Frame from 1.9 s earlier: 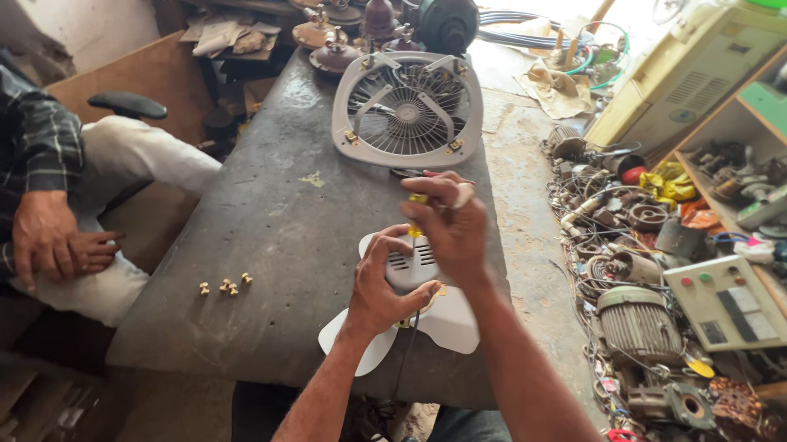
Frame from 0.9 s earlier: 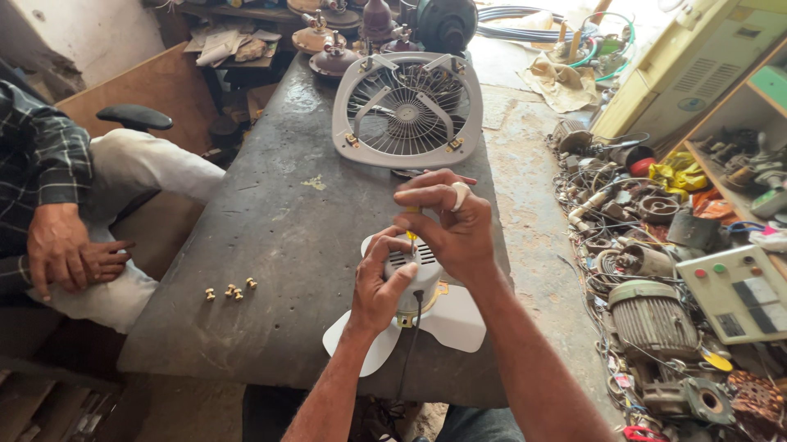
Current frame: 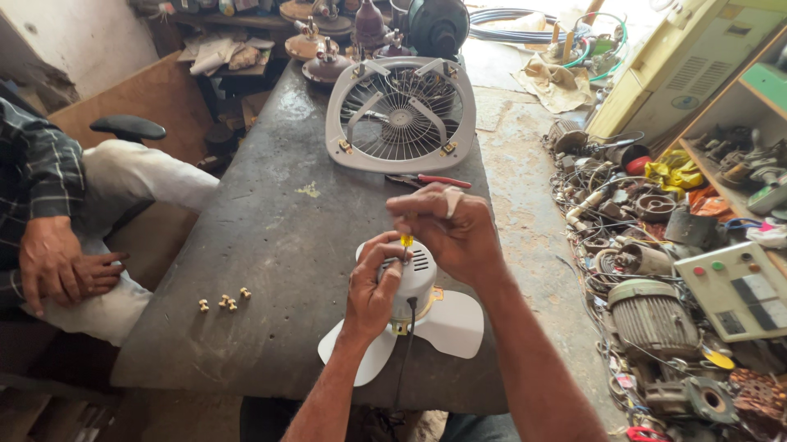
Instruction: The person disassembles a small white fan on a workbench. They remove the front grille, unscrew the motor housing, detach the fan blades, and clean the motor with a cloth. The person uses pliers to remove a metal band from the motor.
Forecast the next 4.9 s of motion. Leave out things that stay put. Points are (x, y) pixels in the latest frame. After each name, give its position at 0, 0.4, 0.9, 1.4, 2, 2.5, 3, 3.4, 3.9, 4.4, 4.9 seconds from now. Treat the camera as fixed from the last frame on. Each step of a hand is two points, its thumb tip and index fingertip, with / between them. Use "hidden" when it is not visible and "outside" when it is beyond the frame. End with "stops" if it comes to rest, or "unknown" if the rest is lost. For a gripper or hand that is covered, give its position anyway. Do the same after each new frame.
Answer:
yellow-handled screwdriver: (406, 237) (394, 228) (399, 230) (408, 232) (455, 205) (434, 222) (421, 232) stops
white vented motor cover: (407, 273) (407, 273) (407, 273) (407, 273) (407, 273) (407, 273) (407, 273) (407, 273) (407, 273) (407, 273) (385, 257)
bunch of small brass screws: (226, 302) (226, 302) (226, 302) (226, 302) (226, 302) (226, 302) (233, 280) (239, 269) (248, 271) (245, 277) (245, 277)
left hand: (394, 266)/(405, 257) (401, 266)/(399, 260) (412, 255)/(397, 262) (416, 264)/(413, 255) (411, 264)/(411, 256) (334, 257)/(328, 251) (241, 281)/(236, 277) (263, 278)/(232, 259) (264, 268)/(252, 250) (433, 289)/(397, 205) (422, 270)/(387, 221)
right hand: (399, 223)/(393, 204) (392, 216)/(379, 195) (383, 212)/(380, 191) (399, 216)/(400, 192) (470, 192)/(475, 179) (450, 250)/(448, 235) (442, 242)/(445, 229) (442, 234)/(442, 224) (443, 231)/(443, 223) (441, 240)/(442, 230) (436, 240)/(438, 229)

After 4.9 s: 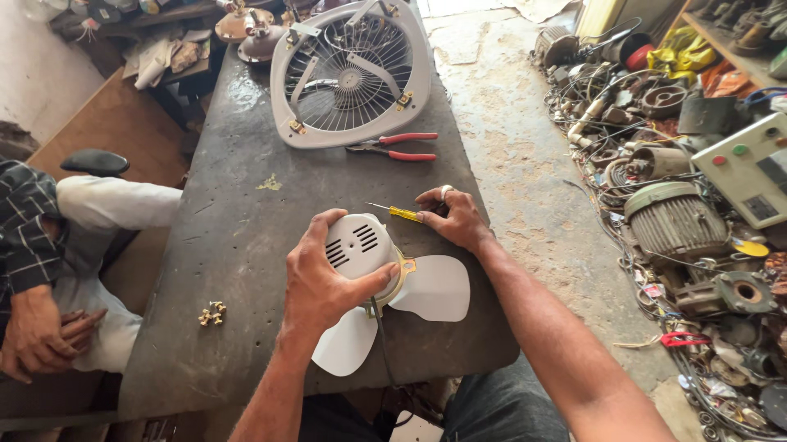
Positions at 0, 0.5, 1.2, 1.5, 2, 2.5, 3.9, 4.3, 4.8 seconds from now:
white vented motor cover: (359, 252) (352, 230) (335, 319) (338, 323) (286, 267) (289, 248) (308, 238) (278, 178) (264, 197)
black power cord: (386, 359) (386, 359) (371, 374) (364, 380) (291, 368) (250, 372) (272, 347) (247, 332) (281, 373)
left hand: (391, 268)/(345, 216) (382, 246)/(326, 187) (339, 349)/(291, 313) (343, 360)/(298, 308) (248, 288)/(248, 252) (228, 236)/(273, 216) (272, 232)/(280, 202) (233, 136)/(273, 151) (293, 271)/(250, 251)
right hand: (419, 214)/(420, 200) (421, 210)/(423, 198) (431, 197)/(431, 188) (436, 196)/(434, 188) (389, 371)/(376, 347) (308, 243)/(300, 225) (382, 156)/(393, 164) (373, 170)/(378, 188) (505, 250)/(493, 255)

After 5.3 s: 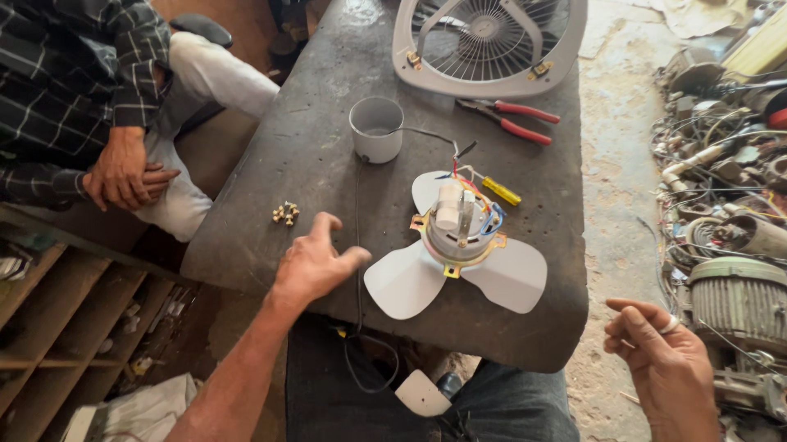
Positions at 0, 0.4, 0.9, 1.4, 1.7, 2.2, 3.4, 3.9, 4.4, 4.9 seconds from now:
fan motor with white blades: (459, 230) (459, 230) (459, 230) (459, 230) (459, 230) (459, 230) (447, 211) (450, 212) (451, 208) (444, 217)
red-handled pliers: (510, 117) (510, 117) (510, 117) (510, 117) (510, 117) (510, 117) (510, 117) (510, 117) (500, 100) (495, 134)
black power cord: (359, 313) (352, 321) (326, 191) (380, 117) (377, 112) (407, 88) (385, 84) stops
left hand: (357, 257)/(332, 228) (347, 258)/(338, 242) (341, 90)/(341, 58) (370, 125)/(346, 105) (362, 151)/(351, 128) (395, 62)/(394, 33) (447, 252)/(417, 194) (447, 253)/(417, 195) (447, 249)/(416, 193) (441, 256)/(411, 199)
right hand: (635, 314)/(618, 307) (626, 312)/(611, 306) (613, 302)/(594, 295) (597, 316)/(582, 308) (582, 302)/(571, 297) (563, 298)/(553, 290) (464, 230)/(494, 195) (452, 171)/(452, 167) (503, 120)/(523, 103) (499, 159)/(504, 149)

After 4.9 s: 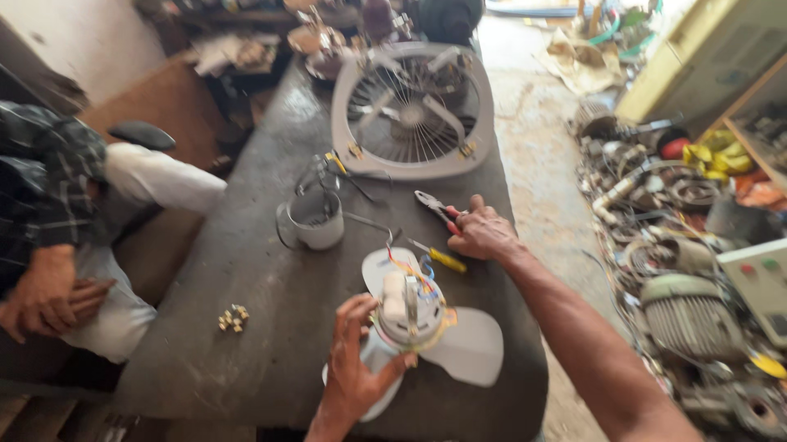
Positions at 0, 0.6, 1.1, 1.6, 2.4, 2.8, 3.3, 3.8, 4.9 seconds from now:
fan motor with white blades: (409, 318) (410, 317) (369, 292) (339, 315) (350, 325) (364, 330) (362, 340) stops
red-handled pliers: (445, 214) (538, 390) (550, 375) (516, 416) (442, 430) (455, 411) (450, 404) (452, 395) (450, 389)
left hand: (413, 357)/(373, 299) (440, 353)/(375, 275) (375, 311)/(343, 271) (330, 340)/(328, 309) (340, 364)/(324, 309) (366, 381)/(320, 316) (365, 398)/(324, 319) (368, 394)/(323, 321) (373, 390)/(322, 332)
right hand: (453, 236)/(456, 224) outside/(541, 426) (534, 416)/(539, 413) outside outside outside outside outside/(463, 441) outside/(455, 418)

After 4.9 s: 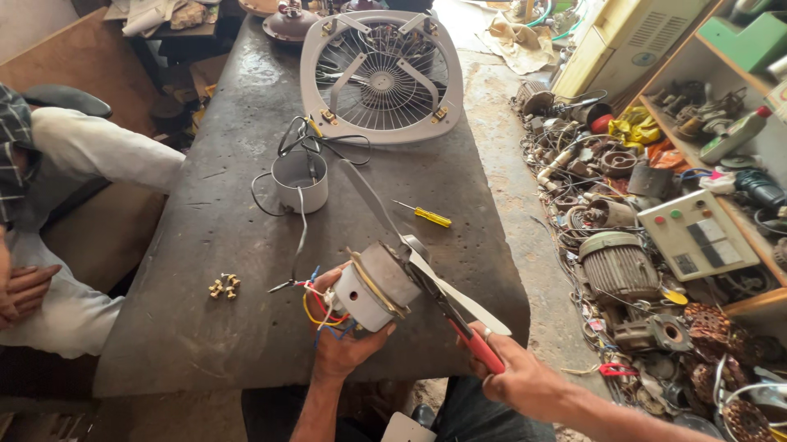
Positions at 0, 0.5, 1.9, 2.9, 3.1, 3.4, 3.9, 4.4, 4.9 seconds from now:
red-handled pliers: (456, 323) (464, 331) (472, 331) (467, 330) (468, 333) (472, 335) (467, 330) (472, 320) (468, 320)
right hand: (491, 391)/(464, 347) (479, 384)/(472, 351) (500, 381)/(486, 342) (497, 394)/(466, 359) (493, 398)/(466, 366) (496, 381)/(480, 337) (489, 388)/(481, 373) (498, 378)/(478, 361) (494, 377)/(472, 361)

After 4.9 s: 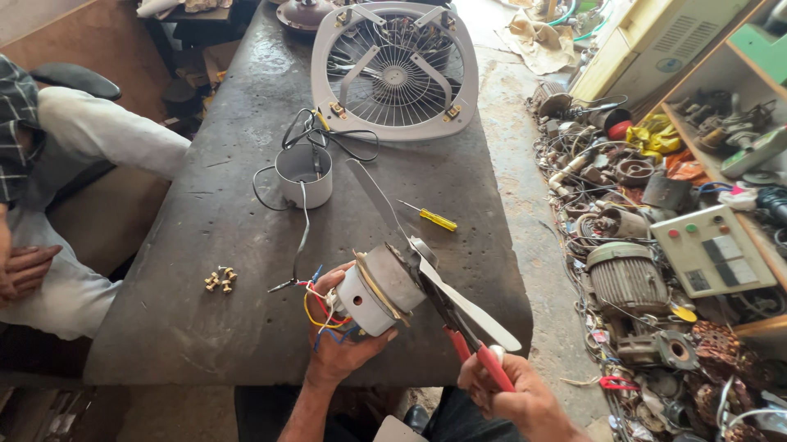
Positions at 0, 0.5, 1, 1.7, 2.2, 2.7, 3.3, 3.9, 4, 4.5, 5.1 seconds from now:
fan motor with white blades: (378, 290) (374, 289) (374, 288) (367, 284) (367, 283) (365, 282) (364, 281) (365, 282) (365, 283) (363, 281) (355, 278)
red-handled pliers: (467, 339) (466, 337) (466, 335) (462, 334) (462, 329) (460, 329) (460, 331) (470, 334) (471, 332) (454, 321) (438, 322)
left hand: (394, 334)/(340, 274) (391, 335)/(334, 276) (388, 334)/(335, 274) (386, 328)/(334, 270) (385, 328)/(334, 269) (382, 326)/(332, 267) (381, 326)/(332, 268) (381, 329)/(335, 269) (381, 329)/(334, 269) (380, 328)/(329, 267) (373, 320)/(318, 265)
right hand: (491, 401)/(468, 381) (494, 402)/(462, 374) (490, 397)/(460, 366) (482, 382)/(469, 342) (481, 381)/(470, 343) (480, 378)/(469, 340) (485, 383)/(466, 351) (500, 389)/(479, 355) (505, 383)/(485, 339) (472, 375)/(451, 340) (447, 365)/(436, 339)

